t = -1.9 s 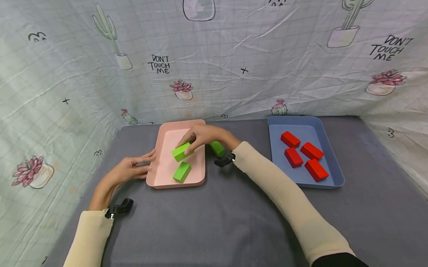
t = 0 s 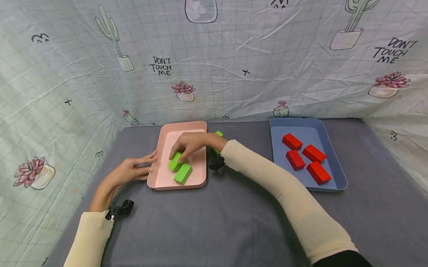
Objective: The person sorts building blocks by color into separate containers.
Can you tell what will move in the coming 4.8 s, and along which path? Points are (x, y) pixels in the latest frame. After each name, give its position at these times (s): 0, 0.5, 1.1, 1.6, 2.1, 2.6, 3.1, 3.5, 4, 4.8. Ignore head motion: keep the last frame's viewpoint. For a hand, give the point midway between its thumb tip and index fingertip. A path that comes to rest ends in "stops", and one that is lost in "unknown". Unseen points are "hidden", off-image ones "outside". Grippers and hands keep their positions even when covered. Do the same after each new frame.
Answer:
right hand: (172, 161) (181, 151) (202, 140) (212, 136) (214, 138) stops

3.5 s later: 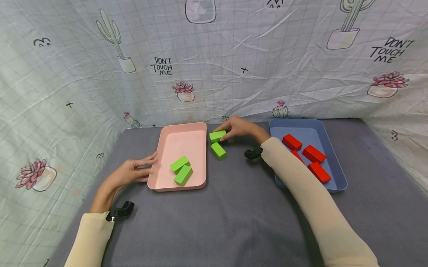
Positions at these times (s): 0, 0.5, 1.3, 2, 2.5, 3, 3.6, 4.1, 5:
green block: (217, 136) (218, 137) (219, 139) (220, 140) (221, 141) (220, 142) (216, 143) (214, 144) (210, 145)
right hand: (216, 137) (216, 138) (217, 140) (219, 140) (220, 142) (218, 143) (215, 143) (213, 144) (209, 145)

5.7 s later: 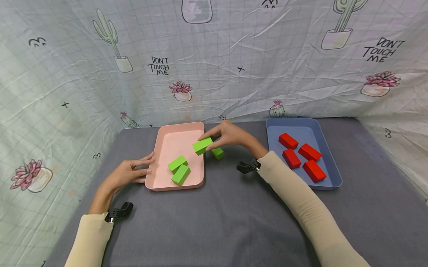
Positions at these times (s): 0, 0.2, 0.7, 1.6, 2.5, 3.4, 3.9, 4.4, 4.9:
green block: (203, 145) (202, 146) (199, 146) (193, 149) stops
right hand: (202, 146) (201, 146) (198, 146) (192, 150) (190, 150) (187, 151) (189, 154) (190, 152) (190, 150)

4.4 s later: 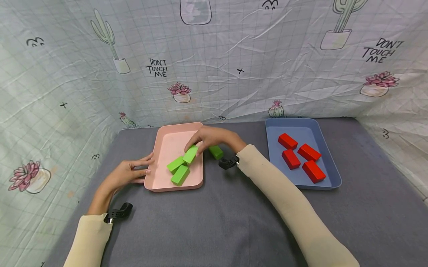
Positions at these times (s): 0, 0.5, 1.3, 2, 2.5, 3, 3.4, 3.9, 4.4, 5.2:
green block: (191, 154) (190, 153) (180, 145) (173, 150) (170, 151) (173, 156) stops
right hand: (190, 154) (189, 152) (178, 145) (172, 149) (168, 152) (171, 153) (185, 147) (202, 148) (209, 150) (213, 150)

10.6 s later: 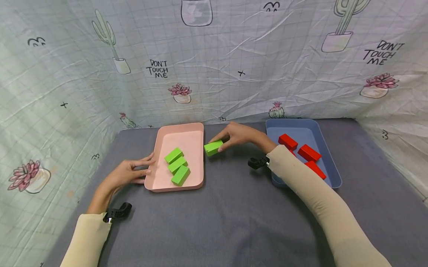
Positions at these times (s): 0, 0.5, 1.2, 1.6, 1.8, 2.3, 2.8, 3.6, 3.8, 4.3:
green block: (213, 148) (213, 148) (210, 148) (208, 148) (207, 148) (204, 149) (202, 150) (196, 146) (195, 144) (190, 142)
right hand: (213, 148) (212, 149) (209, 149) (207, 149) (205, 148) (202, 149) (200, 151) (195, 147) (193, 145) (189, 143)

